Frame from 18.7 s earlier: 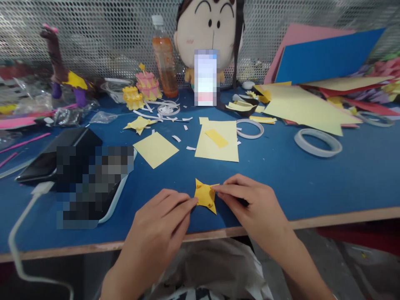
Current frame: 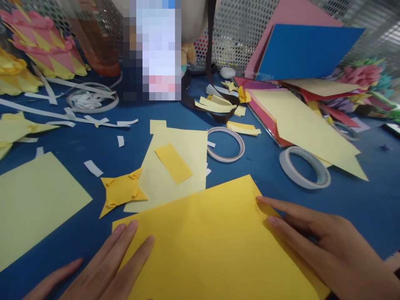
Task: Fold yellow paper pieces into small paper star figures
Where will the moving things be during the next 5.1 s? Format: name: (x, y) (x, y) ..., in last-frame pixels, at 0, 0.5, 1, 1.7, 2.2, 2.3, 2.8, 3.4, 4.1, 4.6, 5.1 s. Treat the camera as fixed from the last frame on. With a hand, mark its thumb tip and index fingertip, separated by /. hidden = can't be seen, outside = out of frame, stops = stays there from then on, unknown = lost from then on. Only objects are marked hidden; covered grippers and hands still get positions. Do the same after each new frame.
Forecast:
large bright yellow paper sheet: (216, 250) (213, 250) (211, 281) (220, 274) (215, 272) (215, 272) (212, 258) (212, 266) outside outside (209, 285)
right hand: (267, 217)/(253, 202) (267, 215)/(251, 202) (268, 221)/(252, 209) outside outside/(298, 289) outside/(299, 290) outside/(292, 286) outside/(291, 284) outside unknown

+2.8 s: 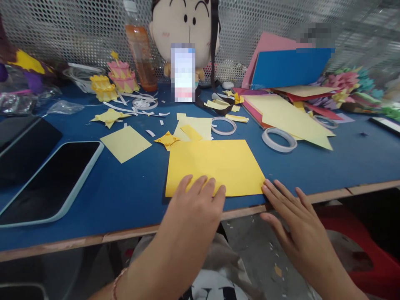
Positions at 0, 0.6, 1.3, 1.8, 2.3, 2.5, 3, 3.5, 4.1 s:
left hand: (212, 199)/(225, 190) (208, 224)/(209, 200) (152, 205)/(168, 203) (146, 195)/(164, 199) (152, 192)/(168, 192) (155, 191)/(167, 193) (206, 206)/(220, 204) (168, 198)/(188, 209) (149, 195)/(163, 208)
right hand: (263, 212)/(260, 187) (264, 211)/(259, 187) (185, 194)/(181, 198) (181, 201)/(172, 198) (238, 196)/(235, 192) (258, 193)/(258, 190) (236, 192)/(229, 193) (241, 192)/(234, 192) (271, 179)/(263, 173)

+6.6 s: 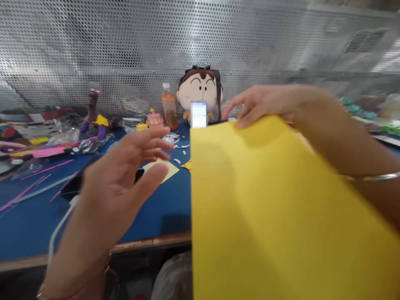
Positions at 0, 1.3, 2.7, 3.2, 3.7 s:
large bright yellow paper sheet: (269, 217) (226, 225) (222, 236) (223, 240) (219, 244)
right hand: (236, 126)/(225, 122) (212, 168)/(219, 173) (213, 176)/(217, 182) (213, 181)/(221, 183) (214, 190)/(231, 175)

